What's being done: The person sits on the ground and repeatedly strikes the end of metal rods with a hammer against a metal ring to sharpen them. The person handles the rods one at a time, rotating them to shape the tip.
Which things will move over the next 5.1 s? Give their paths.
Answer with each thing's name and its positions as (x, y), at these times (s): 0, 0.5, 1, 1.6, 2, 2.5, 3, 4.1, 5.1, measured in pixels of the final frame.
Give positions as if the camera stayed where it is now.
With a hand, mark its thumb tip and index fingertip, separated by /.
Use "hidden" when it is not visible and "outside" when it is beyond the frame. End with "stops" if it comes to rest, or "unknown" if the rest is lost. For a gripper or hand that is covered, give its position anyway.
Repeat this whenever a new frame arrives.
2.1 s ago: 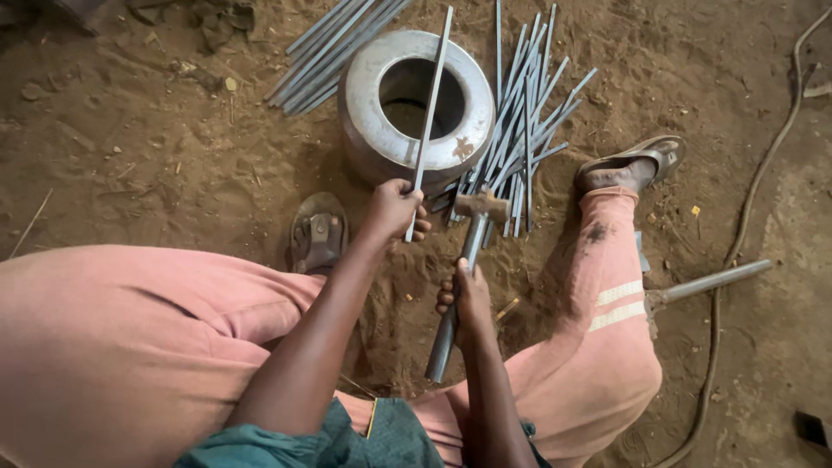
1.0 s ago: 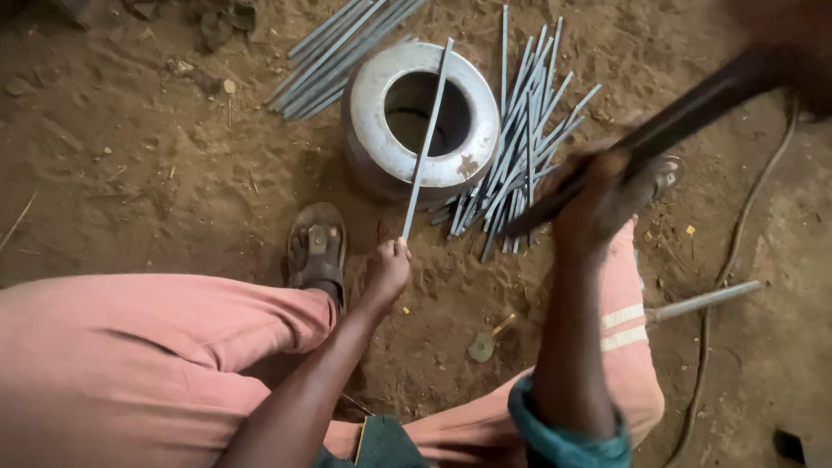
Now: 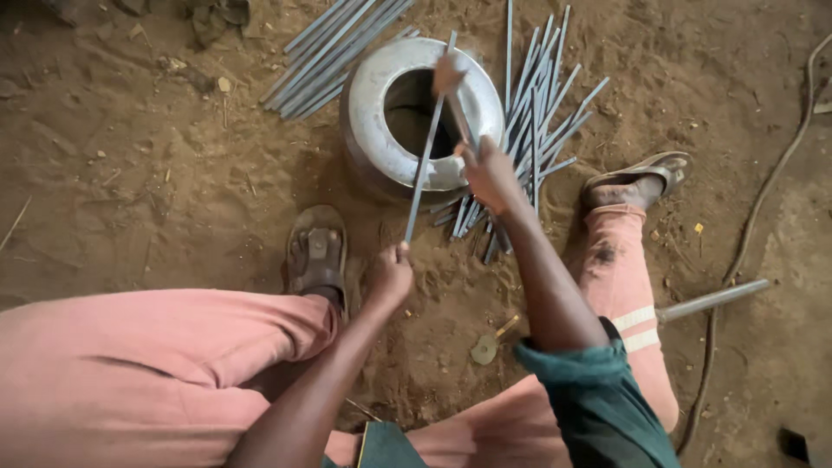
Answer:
thin metal rod: (429, 143) (434, 160) (452, 152) (457, 139) (447, 127) (456, 128) (446, 140) (433, 149) (453, 152)
metal-handled hammer: (469, 140) (494, 206) (486, 219) (488, 215) (485, 220) (485, 217) (487, 217) (517, 151) (494, 210)
left hand: (407, 245)/(408, 264) (407, 240)/(415, 254) (442, 207)/(461, 215) (442, 185)/(452, 194) (436, 212)/(428, 216) (452, 203)/(443, 210) (436, 235)/(424, 237) (401, 229)/(397, 243) (449, 198)/(448, 204)
right hand: (466, 149)/(473, 153) (481, 207)/(491, 213) (479, 218)/(478, 215) (482, 213)/(479, 211) (478, 215)/(477, 218) (481, 217)/(477, 220) (483, 213)/(481, 214) (498, 153)/(498, 158) (482, 203)/(484, 212)

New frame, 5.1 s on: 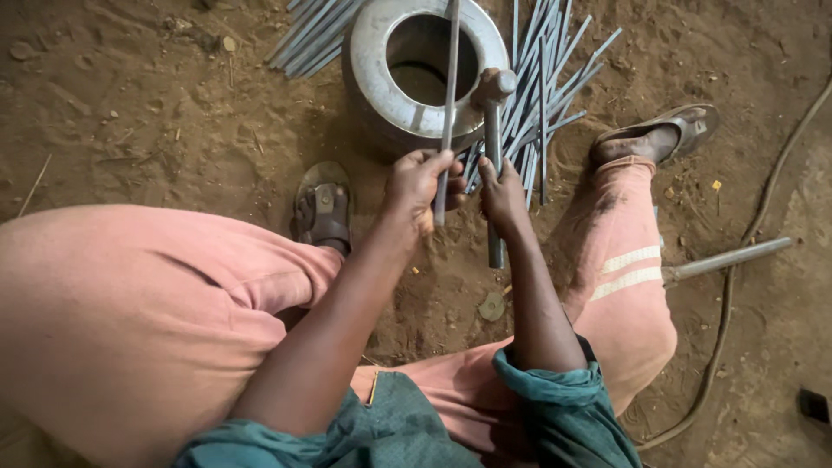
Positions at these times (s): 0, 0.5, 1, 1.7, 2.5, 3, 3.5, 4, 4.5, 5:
thin metal rod: (450, 104) (442, 78) (439, 74) (441, 84) (445, 84) (444, 78) (420, 64) (435, 87) (436, 94) (424, 63)
metal-handled hammer: (494, 166) (488, 167) (501, 146) (537, 93) (579, 60) (602, 41) (524, 112) (504, 164) (502, 166) (500, 174)
left hand: (446, 152)/(446, 159) (432, 153)/(431, 162) (423, 145)/(426, 165) (417, 162)/(416, 179) (412, 170)/(410, 188) (402, 173)/(402, 189) (396, 165)/(399, 180) (419, 145)/(440, 158) (418, 145)/(435, 160) (423, 75)/(422, 104)
right hand: (482, 158)/(484, 169) (479, 160)/(481, 174) (497, 144)/(488, 156) (528, 87)/(520, 96) (555, 85)/(540, 87) (603, 38)/(578, 53) (510, 122)/(509, 127) (493, 159)/(496, 175) stops

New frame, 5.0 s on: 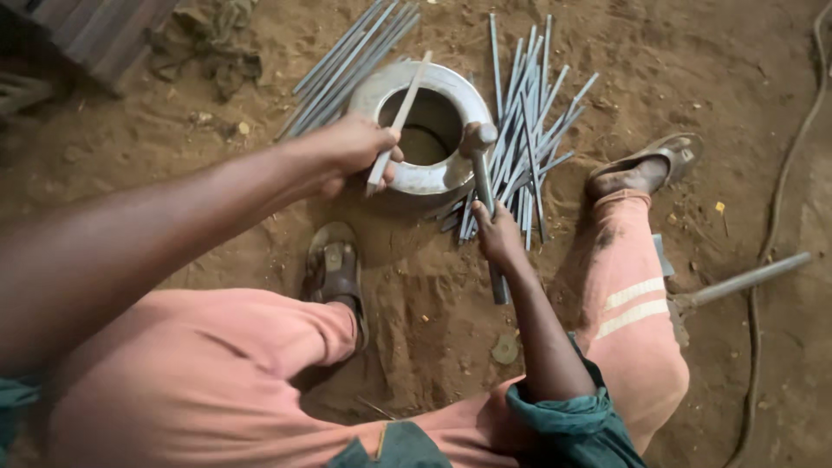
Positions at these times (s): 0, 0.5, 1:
thin metal rod: (400, 117) (442, 111) (425, 124)
left hand: (400, 128)/(402, 153) (444, 139)/(464, 155) (431, 153)/(428, 165)

